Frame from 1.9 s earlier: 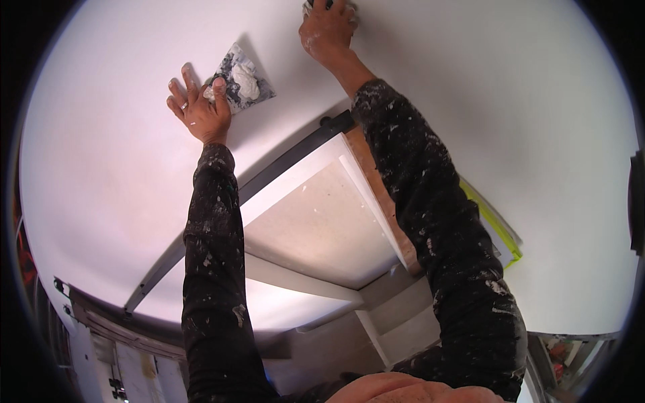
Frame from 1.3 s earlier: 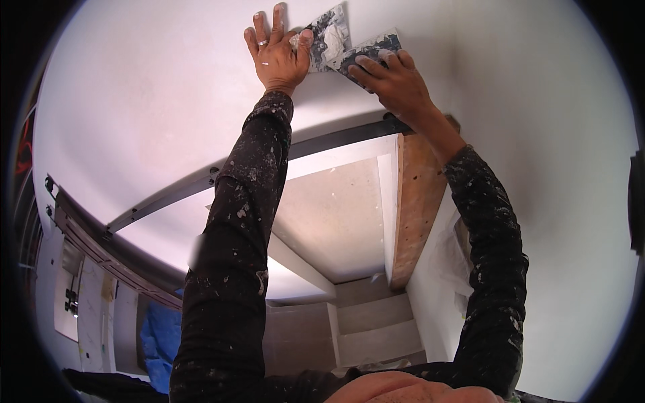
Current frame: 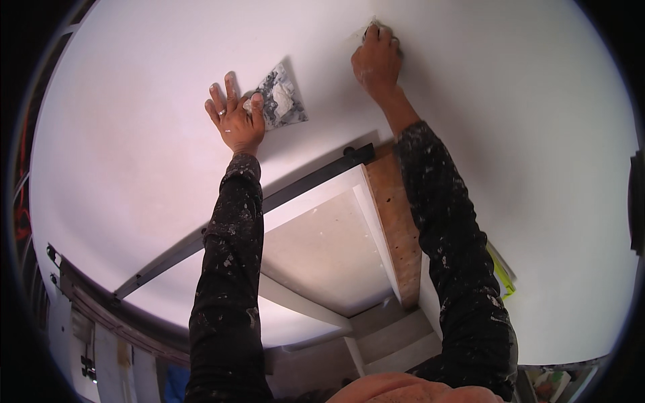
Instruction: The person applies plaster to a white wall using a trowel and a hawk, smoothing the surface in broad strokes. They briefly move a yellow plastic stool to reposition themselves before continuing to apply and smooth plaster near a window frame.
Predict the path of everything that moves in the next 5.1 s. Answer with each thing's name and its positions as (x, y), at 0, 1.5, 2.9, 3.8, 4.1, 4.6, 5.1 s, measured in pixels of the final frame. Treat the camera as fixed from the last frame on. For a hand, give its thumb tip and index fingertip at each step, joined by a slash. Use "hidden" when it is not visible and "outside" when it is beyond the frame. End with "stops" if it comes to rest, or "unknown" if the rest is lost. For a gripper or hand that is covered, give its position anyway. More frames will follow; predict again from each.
flat metal plaster-smeared smoothing trowel: (375, 31) (361, 19) (356, 8) outside outside outside outside
right hand: (358, 51)/(369, 29) (349, 34)/(366, 13) (341, 26)/(353, 10) outside outside outside outside

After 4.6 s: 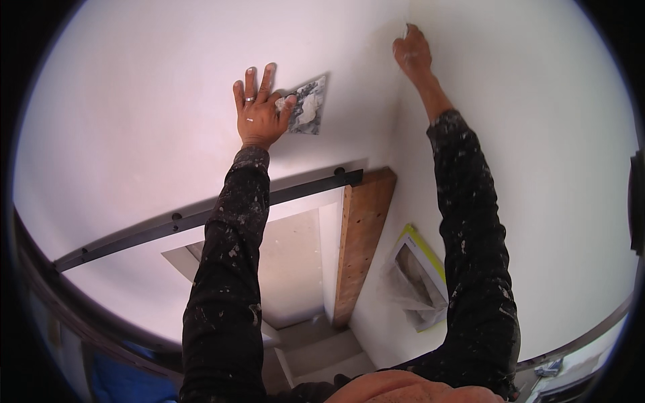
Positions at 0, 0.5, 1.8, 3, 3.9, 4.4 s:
flat metal plaster-smeared smoothing trowel: (408, 32) (410, 32) (407, 45) (403, 19) (402, 13) (342, 126)
right hand: (397, 43)/(404, 32) (400, 42)/(407, 36) (394, 57)/(404, 44) (401, 28)/(405, 16) (392, 27)/(394, 15) (341, 142)/(325, 129)

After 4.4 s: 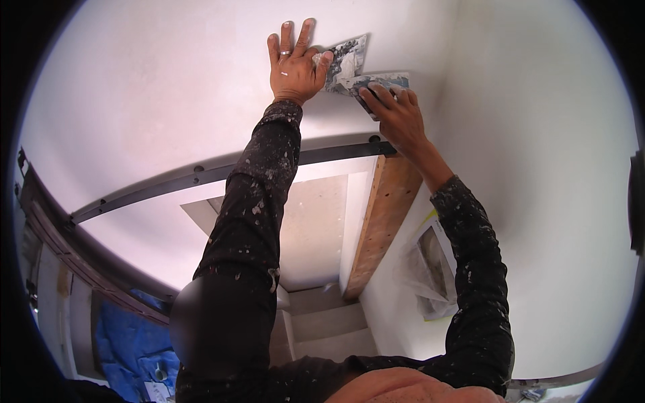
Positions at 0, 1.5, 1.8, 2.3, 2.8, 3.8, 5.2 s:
flat metal plaster-smeared smoothing trowel: (381, 91) (449, 11) (446, 29) outside outside outside outside
right hand: (378, 108)/(362, 91) (443, 3)/outside (448, 25)/(444, 24) outside outside outside outside

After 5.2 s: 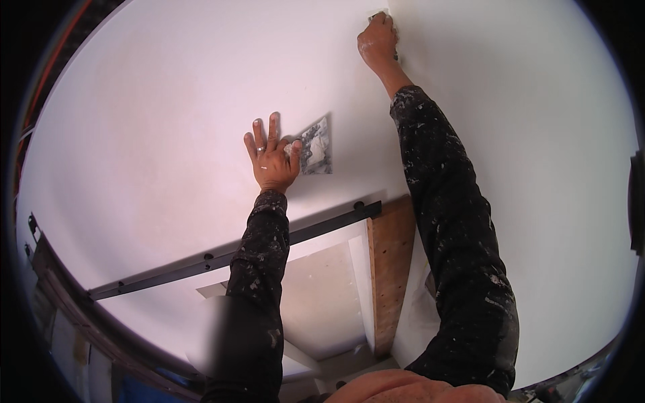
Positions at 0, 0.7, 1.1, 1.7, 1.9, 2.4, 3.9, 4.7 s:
flat metal plaster-smeared smoothing trowel: (381, 25) (390, 51) (373, 22) outside (369, 10) (401, 14) (387, 98) (380, 48)
right hand: (369, 29)/(379, 18) (380, 59)/(384, 44) (373, 26)/(376, 16) (379, 6)/outside (361, 17)/(374, 7) (394, 5)/(395, 11) (386, 98)/(384, 87) (377, 59)/(374, 43)

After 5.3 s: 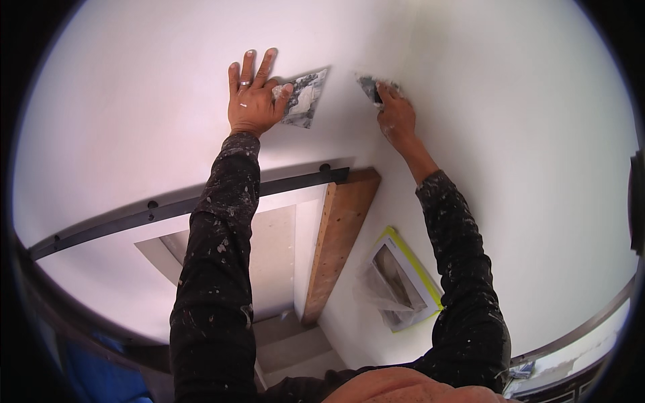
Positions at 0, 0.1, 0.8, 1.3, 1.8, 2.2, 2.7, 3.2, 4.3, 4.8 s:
flat metal plaster-smeared smoothing trowel: (375, 89) (392, 79) (401, 15) (398, 30) (382, 63) (370, 91) (436, 17) (433, 18) (435, 22) (445, 9)
right hand: (388, 98)/(386, 80) (392, 96)/(394, 81) (390, 19)/(399, 14) (387, 49)/(388, 38) outside (386, 107)/(384, 89) (446, 22)/(436, 17) (448, 18)/(435, 15) (450, 19)/(438, 9) (455, 6)/outside

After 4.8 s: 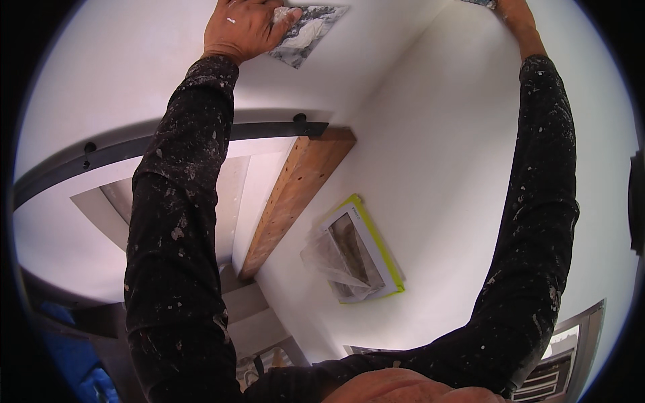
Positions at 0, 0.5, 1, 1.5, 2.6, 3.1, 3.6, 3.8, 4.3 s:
flat metal plaster-smeared smoothing trowel: (481, 3) (479, 8) (460, 17) (456, 18) (476, 72) (484, 49) (518, 36) (485, 88) (467, 46)
right hand: (493, 5)/outside (495, 9)/(488, 3) (471, 20)/(462, 10) (463, 21)/(455, 12) (445, 74)/(452, 75) (451, 28)/(459, 30) (483, 33)/(486, 26) (458, 96)/(459, 85) (438, 35)/(451, 34)

